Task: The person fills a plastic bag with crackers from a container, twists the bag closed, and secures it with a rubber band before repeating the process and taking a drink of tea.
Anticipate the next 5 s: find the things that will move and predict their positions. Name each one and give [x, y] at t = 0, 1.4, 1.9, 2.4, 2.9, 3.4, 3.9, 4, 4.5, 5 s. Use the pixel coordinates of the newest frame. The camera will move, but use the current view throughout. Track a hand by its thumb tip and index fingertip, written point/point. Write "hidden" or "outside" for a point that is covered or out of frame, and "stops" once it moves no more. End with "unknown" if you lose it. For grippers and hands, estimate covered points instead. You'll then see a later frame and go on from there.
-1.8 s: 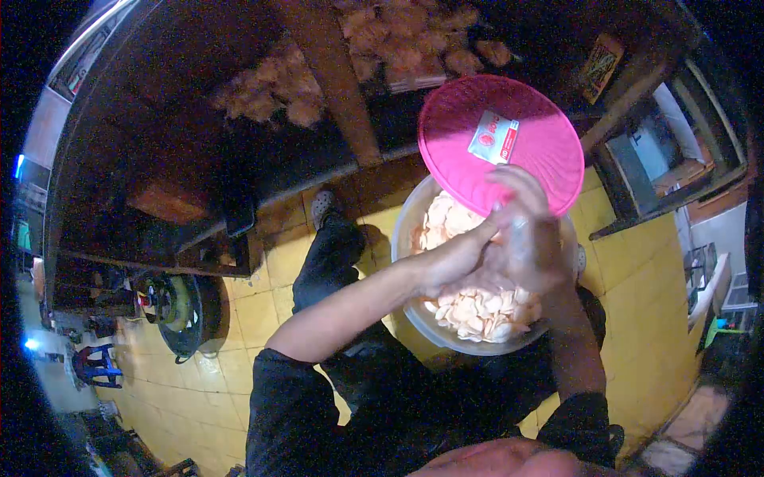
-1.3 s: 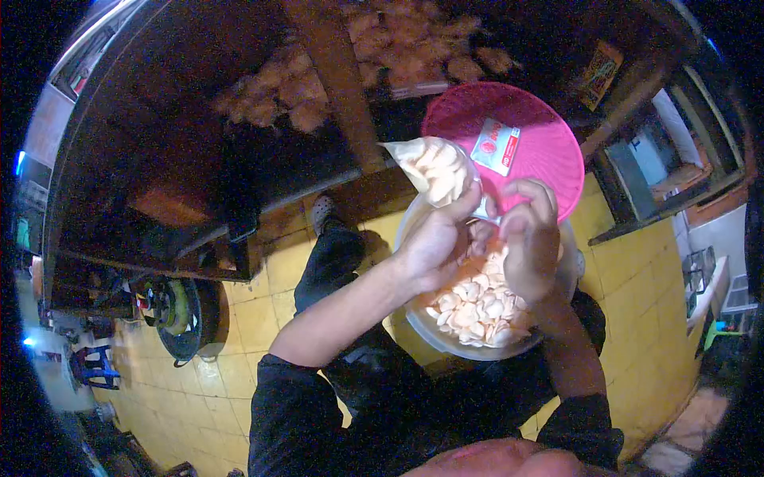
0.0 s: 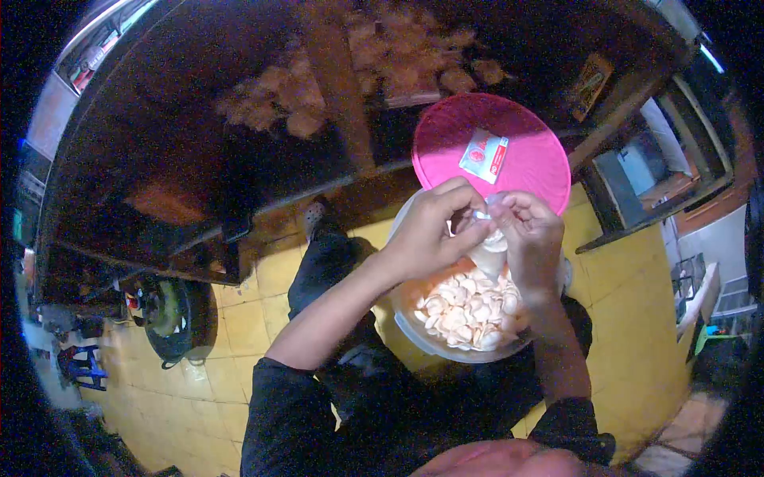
clear plastic cracker bag: [489, 248] [498, 230] [486, 235] [467, 238] [463, 251] [471, 261] [272, 99] [251, 109] [238, 153] [238, 153]
left hand: [489, 225]/[477, 214] [490, 227]/[489, 214] [471, 242]/[465, 227] [467, 214]/[460, 201] [469, 224]/[473, 211] [469, 246]/[473, 231] [240, 146]/[224, 137] [251, 148]/[248, 144] [463, 173]/[463, 161] [473, 170]/[475, 164]
right hand: [496, 202]/[495, 197] [508, 212]/[504, 196] [483, 238]/[484, 234] [478, 226]/[474, 209] [480, 226]/[482, 225] [503, 220]/[491, 226] [490, 216]/[485, 200] [498, 210]/[493, 195] [489, 175]/[491, 165] [499, 167]/[494, 164]

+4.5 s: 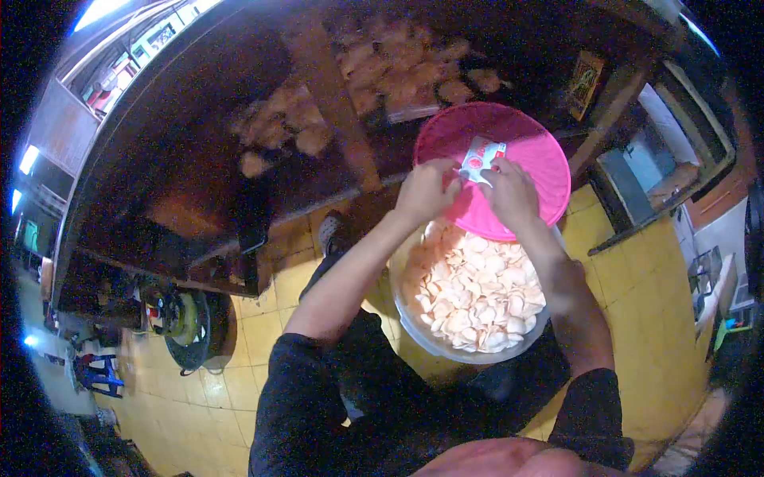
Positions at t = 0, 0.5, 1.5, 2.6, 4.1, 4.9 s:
clear plastic cracker bag: hidden [483, 165] [483, 175] [474, 202] [414, 197] [466, 243]
handful of crackers: hidden hidden hidden hidden [503, 313] [498, 241]
left hand: [459, 179]/[459, 168] [472, 177]/[475, 171] [469, 172]/[470, 168] [460, 198]/[456, 196] [415, 203]/[426, 204] [471, 238]/[482, 223]
right hand: [485, 180]/[487, 170] [496, 172]/[491, 169] [495, 182]/[496, 177] [490, 199]/[496, 178] [496, 349]/[495, 314] [494, 254]/[489, 225]

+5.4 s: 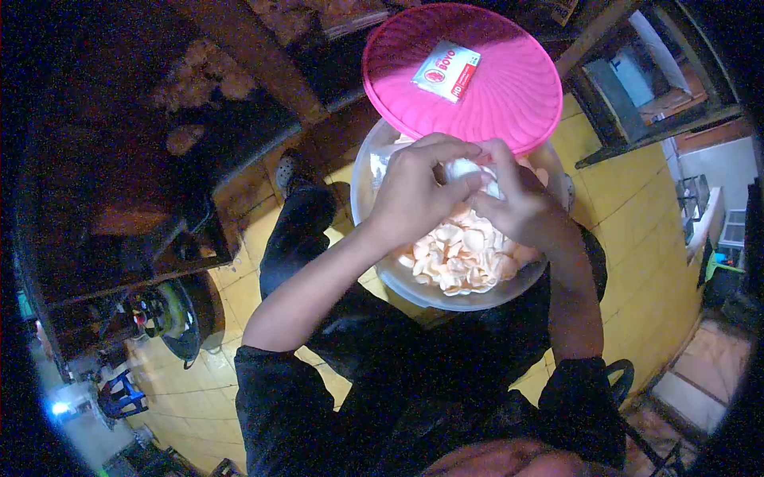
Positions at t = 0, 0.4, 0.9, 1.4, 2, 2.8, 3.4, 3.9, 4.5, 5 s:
clear plastic cracker bag: [400, 161] [378, 159] [381, 144] [404, 141] [405, 158] [450, 167] [434, 167] [439, 166] [456, 172] [460, 172]
handful of crackers: hidden hidden hidden hidden [473, 209] [527, 168] [478, 170] [474, 176] [480, 170] [489, 169]
left hand: [479, 178]/[479, 150] [462, 164]/[465, 135] [465, 175]/[462, 139] [454, 164]/[464, 148] [384, 135]/[396, 132] [437, 181]/[452, 144] [460, 168]/[451, 131] [465, 168]/[457, 142] [477, 178]/[475, 145] [464, 164]/[474, 143]
right hand: [478, 191]/[472, 149] [479, 160]/[485, 145] [477, 166]/[479, 153] [470, 171]/[468, 149] [471, 236]/[455, 181] [510, 181]/[509, 149] [473, 182]/[473, 142] [469, 189]/[473, 149] [479, 174]/[490, 143] [473, 174]/[480, 151]

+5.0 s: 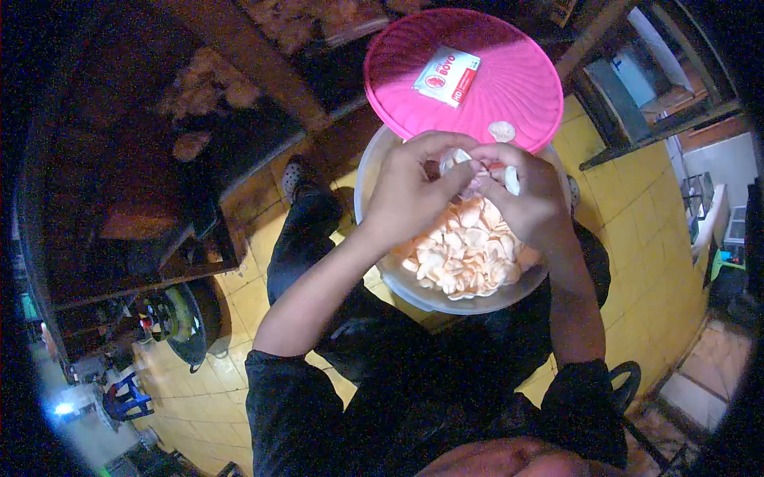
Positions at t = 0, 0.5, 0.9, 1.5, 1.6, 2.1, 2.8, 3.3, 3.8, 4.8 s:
clear plastic cracker bag: [461, 176] [467, 191] [456, 190] [429, 170] [432, 170] [457, 183] [466, 218] [472, 207] [466, 217] [447, 222]
single round white cracker: [501, 131] [501, 131] [501, 131] [493, 127] [476, 125] hidden hidden hidden hidden hidden
left hand: [464, 168]/[474, 147] [480, 172]/[477, 145] [463, 185]/[464, 166] [408, 136]/[425, 131] [414, 137]/[428, 133] [441, 157]/[458, 142] [502, 221]/[505, 155] [495, 220]/[497, 159] [481, 206]/[487, 189] [478, 162]/[493, 182]
right hand: [473, 178]/[480, 155] [481, 186]/[493, 141] [483, 182]/[481, 160] [494, 128]/[491, 112] [489, 128]/[486, 108] [475, 172]/[476, 145] [499, 171]/[497, 145] [485, 173]/[485, 162] [587, 118]/[566, 107] [585, 125]/[571, 115]

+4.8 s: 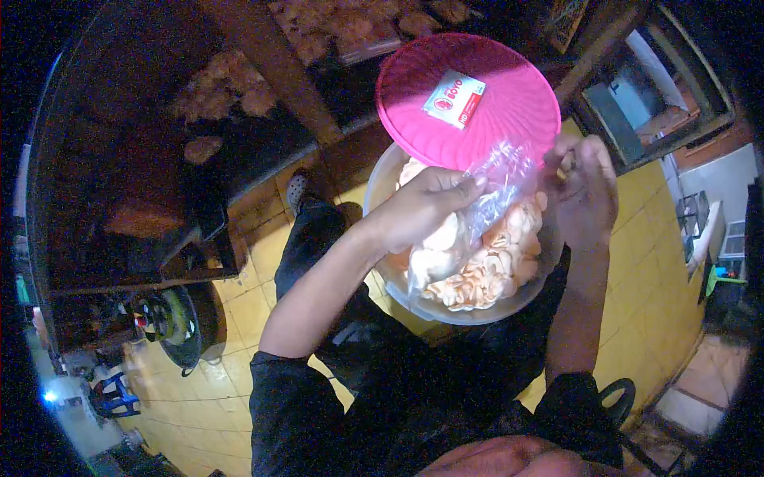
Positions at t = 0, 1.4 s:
clear plastic cracker bag: [454, 233] [458, 122]
left hand: [484, 179]/[496, 198] [474, 162]/[478, 182]
right hand: [579, 146]/[566, 137] [536, 178]/[529, 192]

